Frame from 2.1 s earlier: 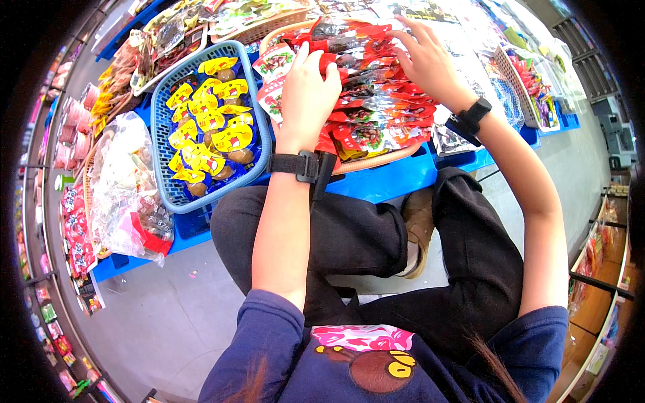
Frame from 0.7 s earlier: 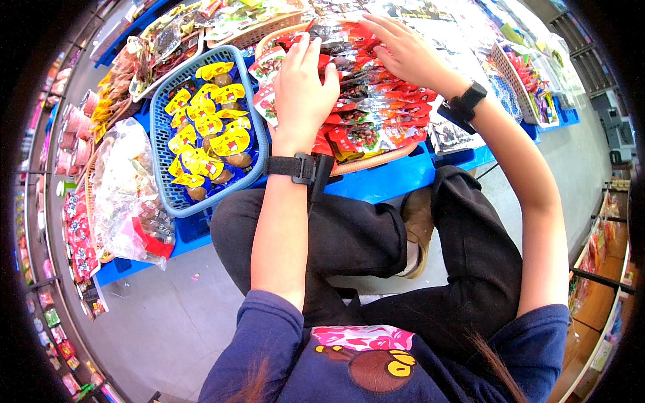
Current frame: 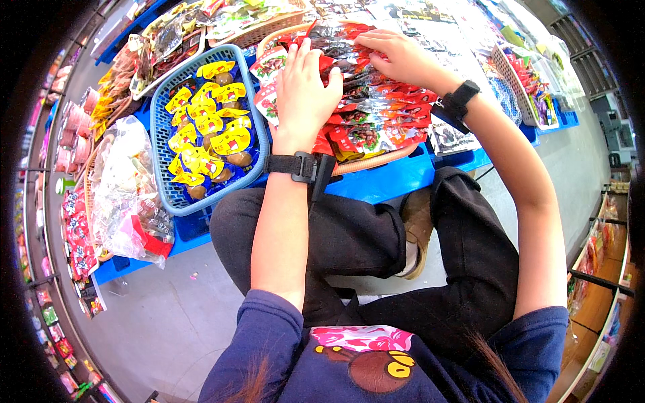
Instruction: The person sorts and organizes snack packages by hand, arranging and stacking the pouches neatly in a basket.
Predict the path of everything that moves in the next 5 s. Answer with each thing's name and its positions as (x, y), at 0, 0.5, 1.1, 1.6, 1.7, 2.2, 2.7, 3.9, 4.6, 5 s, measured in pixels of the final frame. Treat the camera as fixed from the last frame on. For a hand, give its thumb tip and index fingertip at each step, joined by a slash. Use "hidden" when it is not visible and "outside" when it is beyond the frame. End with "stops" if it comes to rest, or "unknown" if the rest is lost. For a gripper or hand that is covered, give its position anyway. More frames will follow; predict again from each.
left hand: (336, 67)/(316, 48) (338, 67)/(317, 49) (337, 67)/(316, 48) (339, 67)/(318, 49) (336, 67)/(316, 50) (338, 68)/(320, 51) (339, 68)/(325, 58) stops
right hand: (374, 50)/(357, 35) (374, 54)/(357, 40) (361, 30)/(355, 26) (354, 29)/(354, 26) (354, 31)/(354, 28) (345, 37)/(344, 29) (363, 35)/(354, 36) (369, 38)/(355, 43) (357, 44)/(351, 43) (368, 42)/(343, 42)

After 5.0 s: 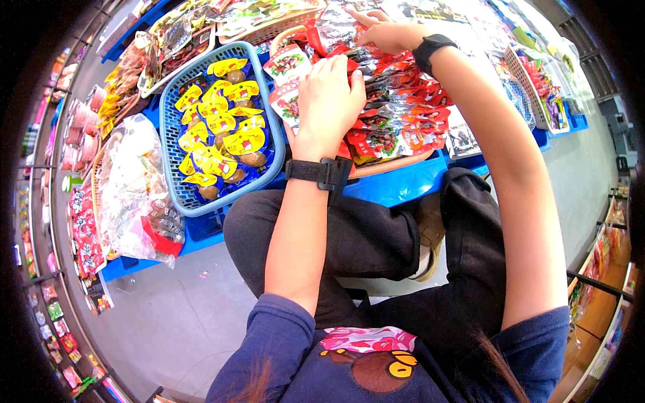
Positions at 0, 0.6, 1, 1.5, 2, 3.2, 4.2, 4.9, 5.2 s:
red and silver snack pouch: hidden hidden (340, 34) (348, 37) (343, 34) (343, 31) outside (350, 35) (349, 37)
right hand: (383, 42)/(358, 41) (364, 46)/(363, 43) (354, 49)/(355, 46) (360, 35)/(356, 27) (354, 27)/(347, 17) (355, 35)/(360, 27) (396, 9)/(396, 2) (366, 41)/(361, 34) (367, 40)/(366, 35)

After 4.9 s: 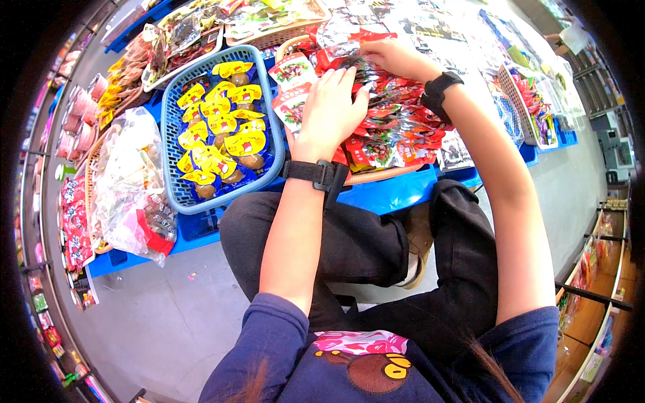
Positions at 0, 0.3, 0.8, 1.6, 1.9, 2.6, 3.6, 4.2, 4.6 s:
red and silver snack pouch: (353, 48) (351, 50) (345, 51) (349, 62) (348, 64) (347, 62) hidden hidden hidden
left hand: (365, 87)/(351, 66) (365, 88)/(351, 66) (364, 88)/(350, 67) (361, 89)/(349, 69) (362, 88)/(347, 66) (366, 88)/(343, 60) (378, 86)/(353, 60) (366, 84)/(343, 59) (364, 89)/(338, 58)
right hand: (367, 54)/(363, 48) (368, 54)/(367, 49) (372, 50)/(356, 29) (369, 55)/(367, 47) (373, 46)/(367, 45) (374, 57)/(360, 49) (375, 45)/(376, 15) (376, 40)/(379, 34) (391, 36)/(388, 30)

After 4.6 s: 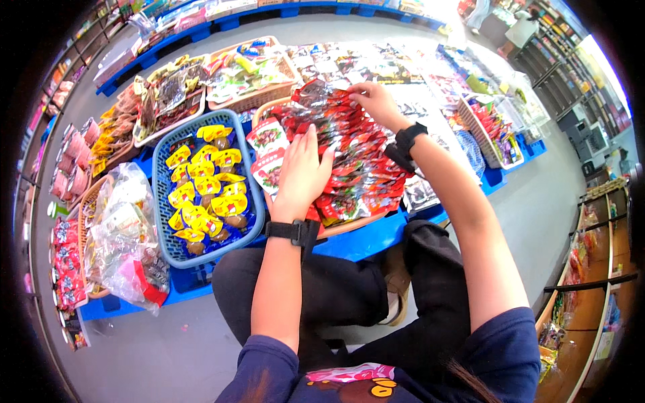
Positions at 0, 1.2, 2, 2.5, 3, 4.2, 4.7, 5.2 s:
stack of red-and-white snack pouches: (267, 138) (277, 129) (302, 128) (305, 129) (300, 140) (298, 140) (304, 134) (305, 132)
left hand: (329, 149)/(305, 123) (273, 121)/(270, 112) (289, 120)/(290, 109) (290, 116)/(275, 110) (275, 126)/(278, 127) (285, 133)/(281, 118) (287, 128)/(282, 114) (296, 130)/(284, 109)
right hand: (351, 94)/(348, 89) (320, 154)/(314, 140) (317, 168)/(321, 116) (321, 162)/(324, 111) (331, 175)/(328, 125) (327, 169)/(329, 119) (327, 165)/(331, 115) (341, 142)/(334, 106)

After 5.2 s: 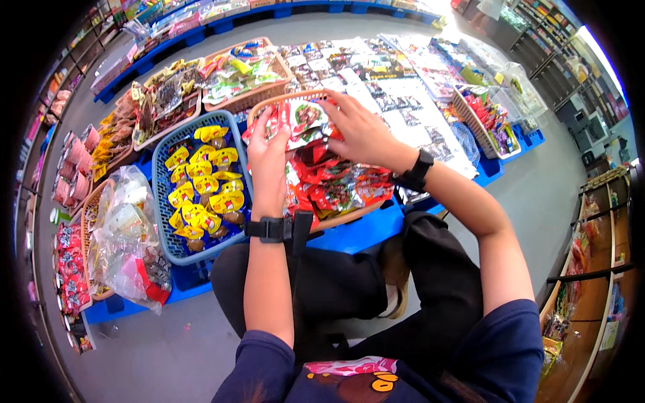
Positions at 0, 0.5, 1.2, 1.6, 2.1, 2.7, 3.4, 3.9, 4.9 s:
stack of red-and-white snack pouches: (299, 121) (268, 123) (264, 129) stops
red and silver snack pouch: hidden (328, 93) (309, 96) (306, 98) (314, 97) (315, 98) hidden hidden hidden
left hand: (290, 120)/(278, 100) (275, 110)/(270, 104) (314, 135)/(290, 121) (317, 138)/(290, 121) (318, 137)/(294, 122) (343, 150)/(303, 122) (330, 149)/(315, 118) (320, 147)/(322, 124) (323, 150)/(324, 144)
right hand: (335, 129)/(326, 94) (351, 91)/(348, 75) (327, 91)/(318, 84) (327, 93)/(315, 85) (329, 98)/(316, 85) (367, 120)/(360, 107) (378, 115)/(373, 107) (369, 127)/(367, 113) (360, 165)/(359, 157)

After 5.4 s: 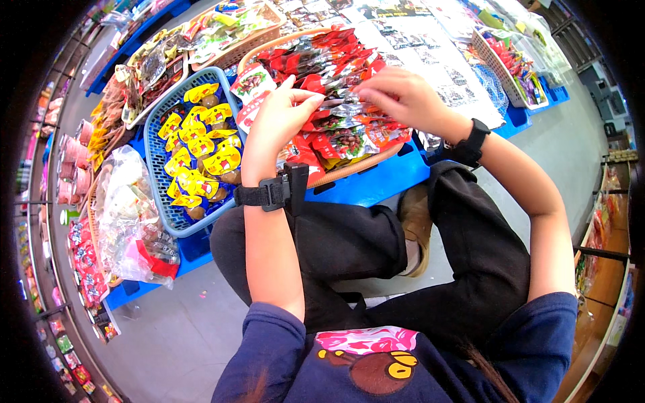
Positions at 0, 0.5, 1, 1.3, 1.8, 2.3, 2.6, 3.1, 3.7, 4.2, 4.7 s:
red and silver snack pouch: hidden hidden (351, 80) (348, 79) (344, 75) (355, 70) (359, 75) (358, 71) (382, 58) (415, 40) (371, 65)
left hand: (323, 98)/(320, 91) (328, 100)/(320, 99) (326, 109)/(323, 106) (324, 108)/(321, 104) (321, 97)/(320, 97) (321, 90)/(314, 91) (332, 102)/(323, 98) (327, 106)/(323, 102) (324, 111)/(323, 108) (318, 109)/(320, 106) (331, 108)/(325, 99)
right hand: (371, 96)/(363, 87) (381, 77)/(371, 72) (389, 76)/(373, 70) (394, 71)/(376, 63) (393, 54)/(380, 48) (390, 58)/(384, 47) (390, 69)/(386, 66) (397, 49)/(395, 47) (418, 31)/(415, 27) (446, 16)/(442, 11) (409, 40)/(403, 35)

